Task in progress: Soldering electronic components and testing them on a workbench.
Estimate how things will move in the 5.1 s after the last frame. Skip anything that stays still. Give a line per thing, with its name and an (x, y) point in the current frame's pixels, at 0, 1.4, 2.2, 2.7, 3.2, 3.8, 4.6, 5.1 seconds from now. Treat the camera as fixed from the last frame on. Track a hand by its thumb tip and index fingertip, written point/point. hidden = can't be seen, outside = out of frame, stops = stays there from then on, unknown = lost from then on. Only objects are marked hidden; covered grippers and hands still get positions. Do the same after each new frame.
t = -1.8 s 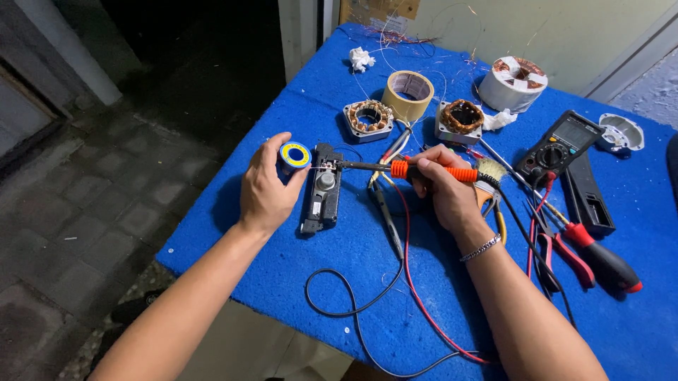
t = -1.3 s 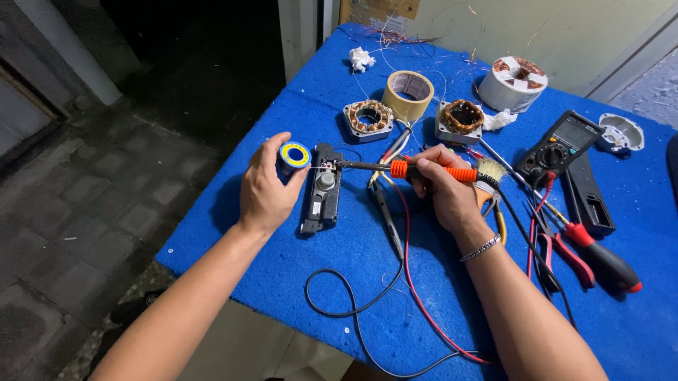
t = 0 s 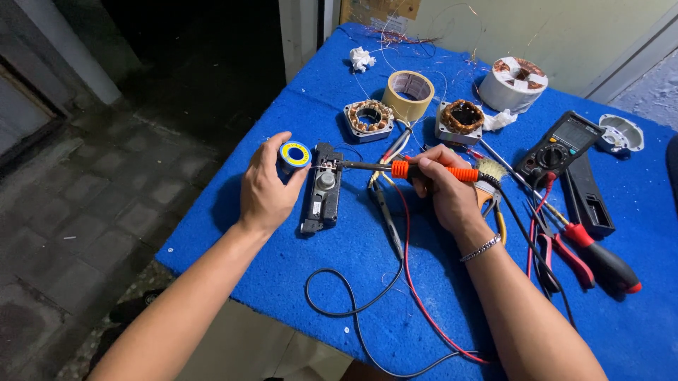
blue and yellow solder spool: (293, 159) (293, 158) (293, 158) (294, 157) (301, 142) (306, 147) stops
left hand: (307, 166)/(288, 135) (305, 165)/(286, 135) (307, 165)/(287, 135) (308, 165)/(288, 134) (313, 150)/(296, 122) (317, 154)/(306, 129) stops

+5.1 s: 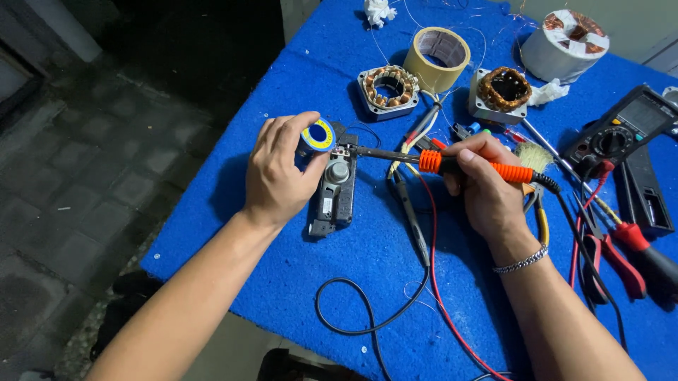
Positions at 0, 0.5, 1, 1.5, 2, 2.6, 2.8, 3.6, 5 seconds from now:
blue and yellow solder spool: (316, 139) (316, 138) (269, 120) (275, 120) (276, 121) (277, 120) (277, 120) (281, 121) (278, 144)
orange and black soldering iron: (440, 163) (440, 161) (432, 161) (433, 160) (433, 161) (434, 160) (433, 160) (433, 159) (469, 151)
left hand: (327, 145)/(317, 116) (327, 146)/(317, 117) (290, 124)/(266, 100) (295, 124)/(271, 100) (298, 124)/(273, 100) (298, 126)/(273, 101) (298, 126)/(274, 101) (301, 127)/(277, 99) (298, 141)/(281, 113)
right hand: (464, 153)/(449, 149) (464, 151)/(448, 147) (457, 151)/(441, 147) (457, 150)/(442, 147) (457, 153)/(443, 151) (458, 150)/(443, 146) (458, 150)/(443, 145) (457, 150)/(444, 147) (505, 136)/(480, 142)

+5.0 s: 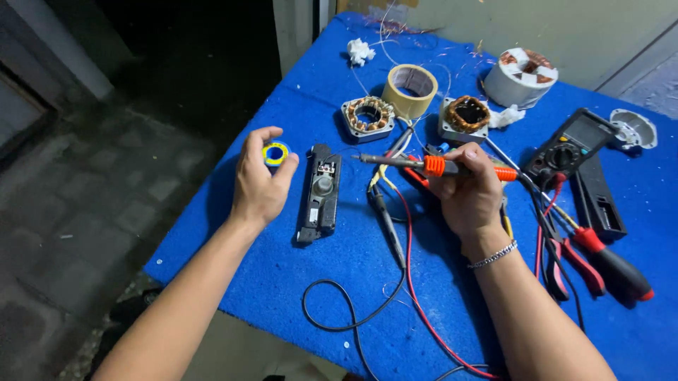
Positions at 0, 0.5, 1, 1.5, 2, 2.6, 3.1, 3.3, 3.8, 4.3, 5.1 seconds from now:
blue and yellow solder spool: (275, 156) (277, 182) (277, 182) (277, 182) (277, 182) (277, 182) (277, 182) (277, 182) (277, 182) hidden hidden
orange and black soldering iron: (443, 166) (469, 160) (475, 155) (477, 152) (478, 152) (476, 150) (473, 149) (471, 151) (468, 150) (446, 160) (417, 178)
thin black speaker wire: (352, 149) (352, 149) hidden hidden hidden (333, 155) (325, 148) (310, 140) (308, 141) (309, 147) (312, 155)
left hand: (294, 158)/(280, 135) (343, 166)/(342, 165) (378, 208)/(363, 199) (359, 199)/(357, 186) (348, 172)/(354, 167) (327, 150)/(352, 156) (332, 123)/(339, 133) (301, 107)/(311, 92) (323, 127)/(324, 118) (313, 155)/(312, 157) (317, 158)/(306, 164)
right hand: (471, 152)/(452, 158) (510, 149)/(479, 149) (518, 148)/(487, 145) (518, 143)/(487, 142) (520, 144)/(490, 143) (520, 142)/(487, 141) (517, 139)/(484, 139) (517, 141)/(485, 140) (512, 141)/(479, 142) (482, 148)/(455, 146) (442, 166)/(426, 166)

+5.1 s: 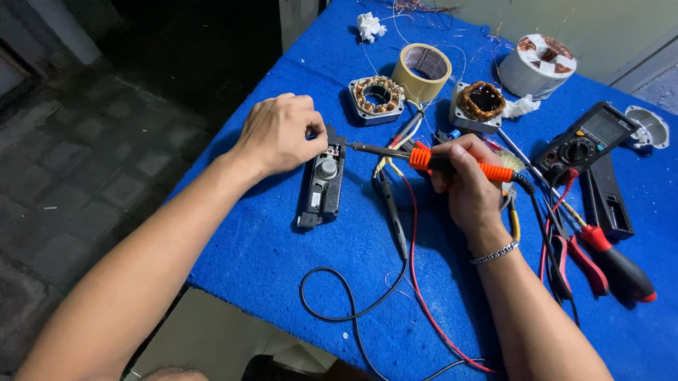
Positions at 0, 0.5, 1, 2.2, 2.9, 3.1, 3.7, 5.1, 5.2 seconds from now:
right hand: (456, 149)/(439, 148) (441, 151)/(426, 150) (438, 151)/(424, 152) (442, 150)/(425, 151) (442, 149)/(425, 150) (442, 149)/(427, 151) (442, 150)/(428, 152) (451, 145)/(432, 147) (451, 145)/(432, 147)

